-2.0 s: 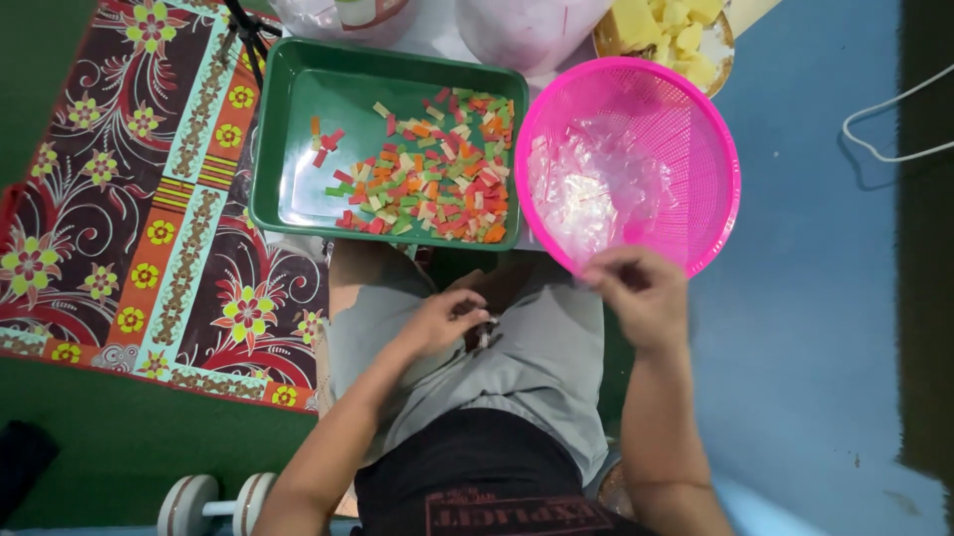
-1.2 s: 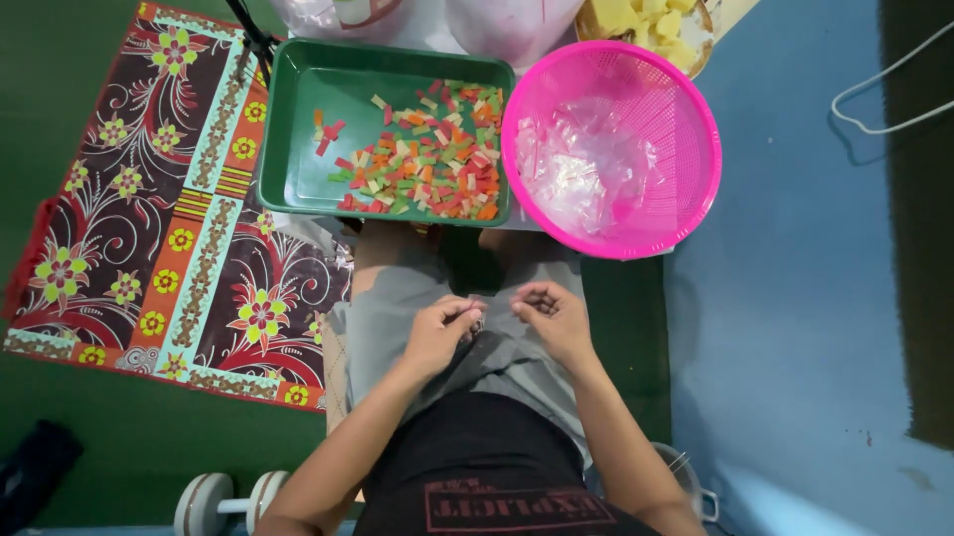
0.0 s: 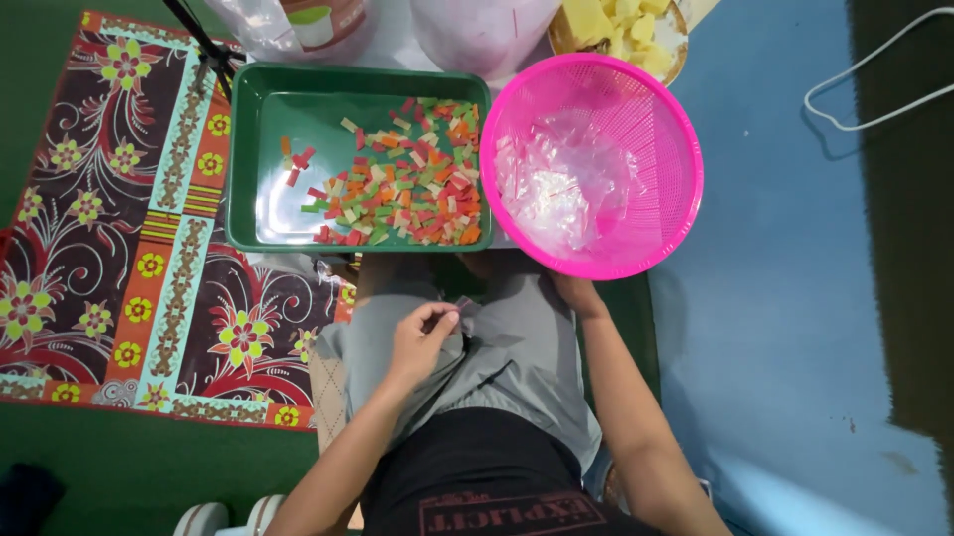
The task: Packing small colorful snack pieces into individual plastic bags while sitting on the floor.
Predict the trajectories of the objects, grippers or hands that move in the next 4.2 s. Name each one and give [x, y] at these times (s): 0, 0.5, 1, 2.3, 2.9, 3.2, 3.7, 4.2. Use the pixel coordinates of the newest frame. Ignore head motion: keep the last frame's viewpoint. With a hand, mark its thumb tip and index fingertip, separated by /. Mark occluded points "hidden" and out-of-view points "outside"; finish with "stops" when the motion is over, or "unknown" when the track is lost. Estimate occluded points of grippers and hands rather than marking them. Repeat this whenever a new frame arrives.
small clear plastic zip bag: [465, 311] [466, 312] [462, 310] [464, 304] [458, 303] [459, 303] [472, 319] [457, 330]
left hand: [454, 318]/[455, 312] [455, 314]/[456, 310] [449, 313]/[451, 310] [447, 314]/[451, 307] [469, 332]/[467, 327] [472, 332]/[469, 327] [461, 336]/[463, 332] [441, 348]/[441, 348]
right hand: [546, 273]/[542, 263] [544, 270]/[550, 251] [536, 275]/[552, 247] [507, 309]/[508, 300] [473, 329]/[476, 310] [476, 318]/[475, 310] [479, 328]/[483, 324] [468, 329]/[471, 326]

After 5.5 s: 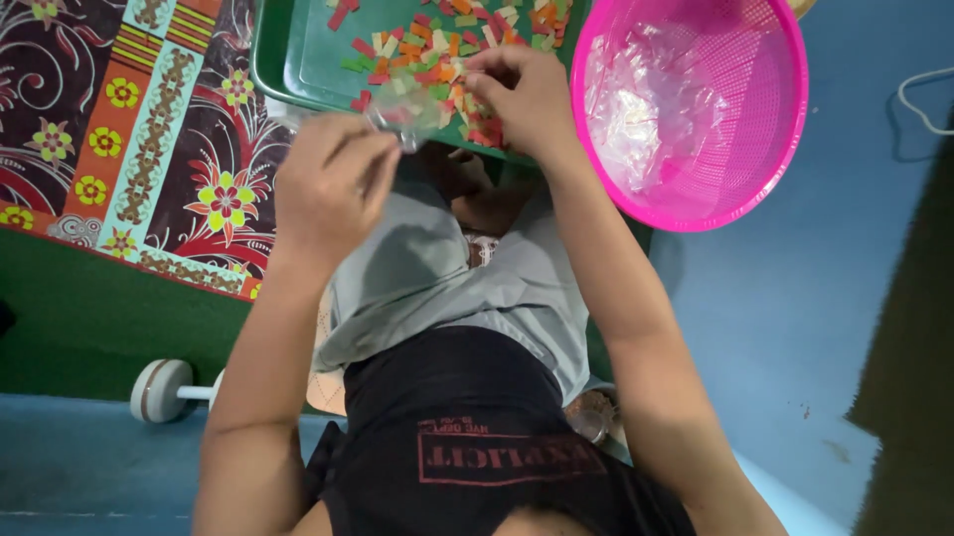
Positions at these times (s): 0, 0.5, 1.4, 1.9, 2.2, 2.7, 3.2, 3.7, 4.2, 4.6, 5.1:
small clear plastic zip bag: [404, 113] [440, 84] [436, 77] [457, 139] [484, 202] [496, 233] [485, 234] [485, 240] [698, 138] outside hidden
left hand: [393, 148]/[391, 143] [410, 103]/[416, 78] [431, 100]/[424, 62] [455, 142]/[450, 131] [466, 206]/[477, 202] [488, 228]/[497, 212] [479, 232]/[480, 222] [476, 232]/[476, 234] [441, 242]/[430, 209] [431, 237]/[420, 211] [428, 219]/[406, 190]
right hand: [476, 82]/[470, 71] [470, 73]/[463, 56] [456, 73]/[438, 39] [464, 147]/[467, 126] [488, 210]/[493, 195] [500, 231]/[502, 226] [491, 233]/[491, 227] [491, 234]/[492, 234] [743, 114]/[742, 134] [912, 40]/outside [761, 66]/[813, 21]

